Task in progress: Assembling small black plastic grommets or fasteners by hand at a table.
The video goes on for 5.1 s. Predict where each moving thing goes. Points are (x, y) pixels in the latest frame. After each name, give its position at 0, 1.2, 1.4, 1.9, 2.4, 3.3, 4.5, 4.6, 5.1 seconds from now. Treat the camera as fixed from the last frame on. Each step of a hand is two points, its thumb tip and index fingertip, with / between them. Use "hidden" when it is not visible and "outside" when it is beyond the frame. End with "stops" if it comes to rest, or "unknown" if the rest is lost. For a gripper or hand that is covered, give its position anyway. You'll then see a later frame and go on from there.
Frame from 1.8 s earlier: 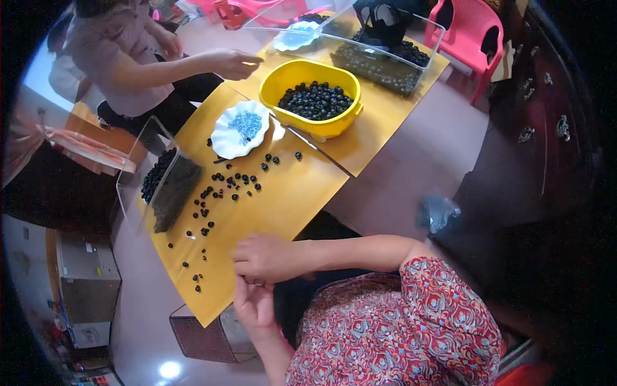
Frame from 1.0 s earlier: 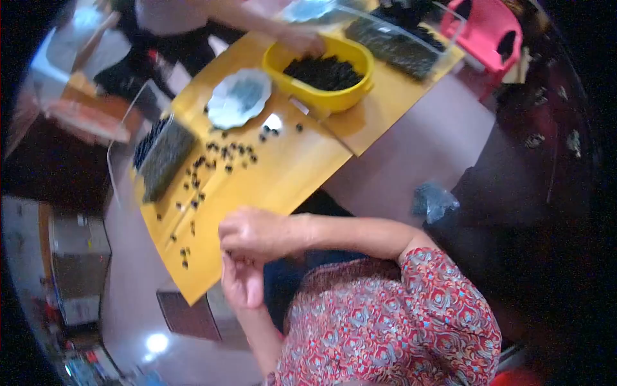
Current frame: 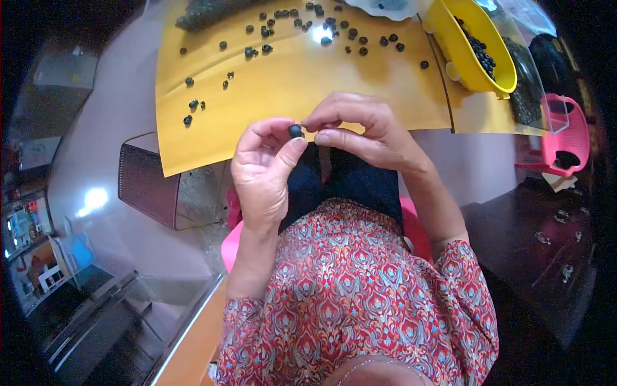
round black plastic cord-lock housing: (295, 130) (301, 138) (299, 130) (289, 99) (286, 83) (290, 84) (299, 46) (307, 50) (329, 67)
small metal coil spring: hidden hidden hidden hidden hidden hidden (379, 15) (378, 26) (363, 57)
left hand: (303, 143)/(288, 121) (287, 141)/(298, 125) (288, 134)/(295, 121) (285, 101)/(288, 95) (281, 84)/(286, 81) (287, 86)/(287, 83) (280, 53)/(297, 36) (286, 58)/(304, 40) (314, 74)/(323, 54)
right hand: (322, 138)/(311, 125) (313, 149)/(308, 127) (312, 141)/(306, 118) (365, 50)/(364, 40) (379, 2)/outside outside (391, 31)/outside (390, 42)/outside (377, 78)/(381, 20)

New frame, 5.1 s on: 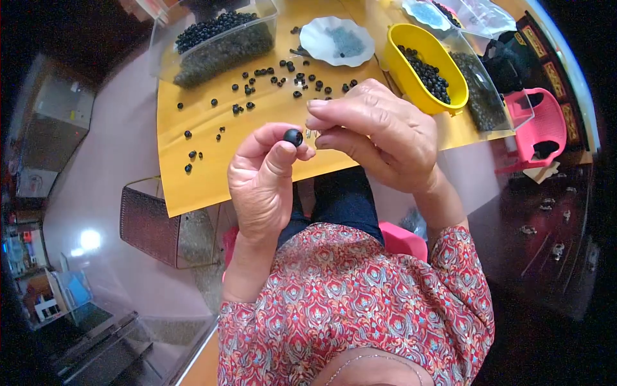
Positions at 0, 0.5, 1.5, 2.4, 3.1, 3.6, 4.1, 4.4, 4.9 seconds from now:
round black plastic cord-lock housing: (293, 138) (300, 146) (302, 147) (253, 143) (253, 141) (264, 143) (280, 149) stops
small metal coil spring: (311, 133) (308, 139) (303, 146) (253, 143) (254, 140) (265, 143) (282, 148) stops
small black plastic plunger: (283, 80) (283, 80) (283, 80) (283, 80) (286, 98) (289, 116) (296, 133) (292, 142) (288, 143)
left hand: (282, 146)/(289, 127) (293, 154)/(296, 139) (284, 145)/(304, 137) (244, 148)/(257, 138) (244, 146)/(255, 136) (255, 148)/(264, 138) (270, 153)/(276, 142) stops
right hand: (325, 143)/(318, 108) (320, 156)/(305, 121) (312, 152)/(302, 135) (309, 89)/(307, 82) (297, 85)/(293, 79) (295, 116)/(282, 107) (302, 135)/(294, 121) (299, 150)/(290, 132) (296, 154)/(286, 135)

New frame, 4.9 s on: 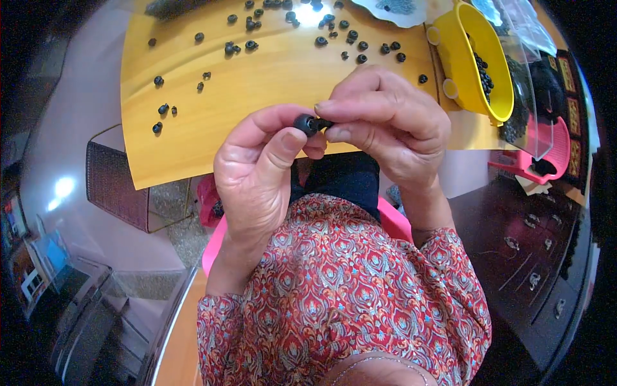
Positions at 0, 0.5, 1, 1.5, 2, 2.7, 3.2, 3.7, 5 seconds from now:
round black plastic cord-lock housing: (306, 124) (306, 124) (296, 126) (289, 128) (281, 140) (268, 178) (273, 195) (269, 204) (263, 85)
small black plastic plunger: (324, 124) (322, 122) (307, 124) (294, 129) (287, 140) (281, 179) (279, 195) hidden hidden
left hand: (295, 131)/(299, 109) (285, 128)/(305, 108) (280, 130)/(296, 110) (277, 130)/(286, 113) (268, 147)/(274, 124) (263, 180)/(268, 153) (272, 195)/(270, 170) (273, 198)/(268, 192) (250, 95)/(265, 82)
right hand: (331, 141)/(325, 113) (329, 142)/(324, 109) (319, 142)/(315, 112) (311, 137)/(298, 116) (297, 147)/(283, 123) (286, 198)/(255, 165) (288, 209)/(259, 187) (273, 221)/(260, 202) (378, 118)/(376, 101)

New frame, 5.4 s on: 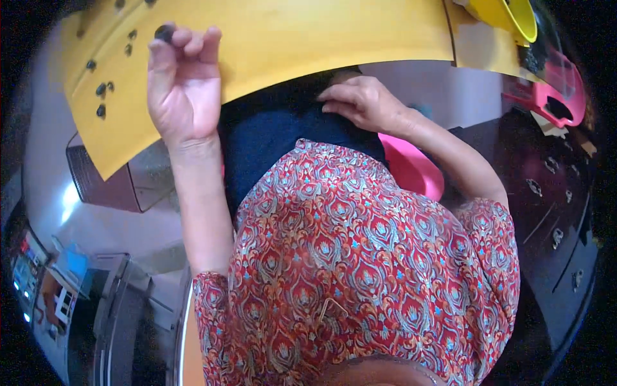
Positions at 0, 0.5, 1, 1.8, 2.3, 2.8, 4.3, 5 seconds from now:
round black plastic cord-lock housing: (165, 34) (103, 189) (156, 172) (159, 136) outside outside outside outside
left hand: (139, 57)/(158, 32) (94, 202)/(99, 183) (154, 185)/(155, 164) (154, 147)/(158, 123) outside outside outside outside
right hand: (330, 110)/(325, 99) (311, 69)/(303, 63) (363, 64)/(358, 56) (352, 69)/(351, 61) (387, 92)/(385, 81) (416, 76)/(414, 72) (359, 94)/(358, 93) (392, 31)/(392, 28)

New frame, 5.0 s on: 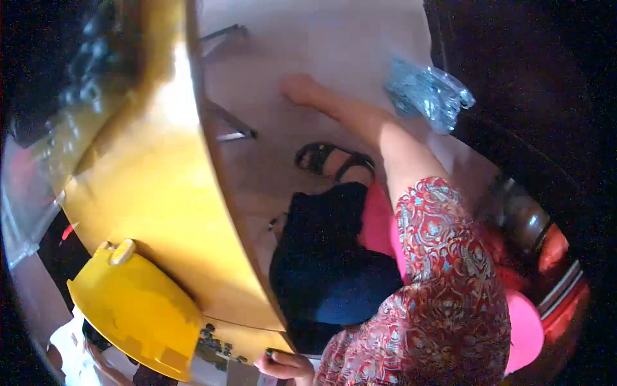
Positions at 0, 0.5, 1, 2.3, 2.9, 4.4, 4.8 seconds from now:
round black plastic cord-lock housing: (269, 354) hidden hidden (250, 316) (249, 367) (264, 360) (261, 358)
small metal coil spring: hidden hidden hidden hidden (250, 370) (263, 359) (260, 358)
left hand: (272, 355)/(260, 352) (255, 348)/(245, 344) (255, 346)/(247, 344) (253, 319)/(250, 314) (251, 370)/(246, 364) (263, 363)/(257, 355) (258, 359)/(257, 351)
right hand: (291, 94)/(286, 90) (274, 80)/(271, 76) (303, 90)/(300, 86) (279, 226)/(273, 216) (253, 370)/(242, 370) (267, 365)/(252, 367) (266, 358)/(253, 361)

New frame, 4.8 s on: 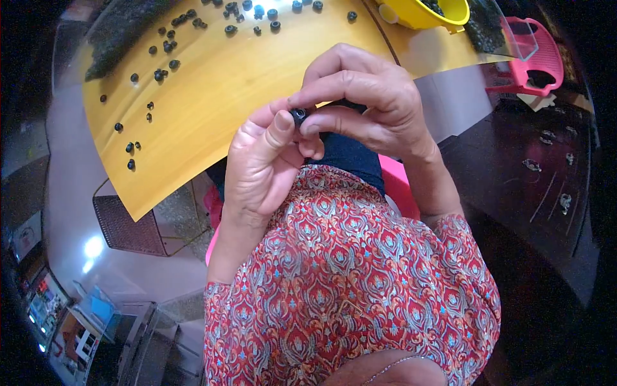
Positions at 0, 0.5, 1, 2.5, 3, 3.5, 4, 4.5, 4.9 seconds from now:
round black plastic cord-lock housing: (298, 116) (272, 118) (229, 95) (227, 81) (234, 83) (235, 81) (242, 83) (246, 87) (251, 92)
small metal coil spring: (301, 114) (261, 101) (230, 93) (231, 79) (238, 82) hidden hidden hidden hidden
small black plastic plunger: (257, 31) (257, 31) (255, 31) (236, 72) (230, 74) (231, 75) (236, 75) (240, 82) (246, 86)
left hand: (275, 115)/(303, 102) (253, 115)/(273, 103) (210, 100)/(238, 91) (209, 91)/(229, 71) (218, 90)/(230, 74) (221, 86)/(234, 71) (235, 88)/(239, 75) (238, 90)/(240, 79) (239, 94)/(246, 80)
right hand: (311, 127)/(299, 99) (287, 124)/(273, 98) (270, 36)/(261, 28) (257, 99)/(249, 59) (253, 96)/(243, 62) (255, 92)/(242, 63) (262, 93)/(247, 68) (267, 93)/(252, 70) (259, 104)/(226, 73)

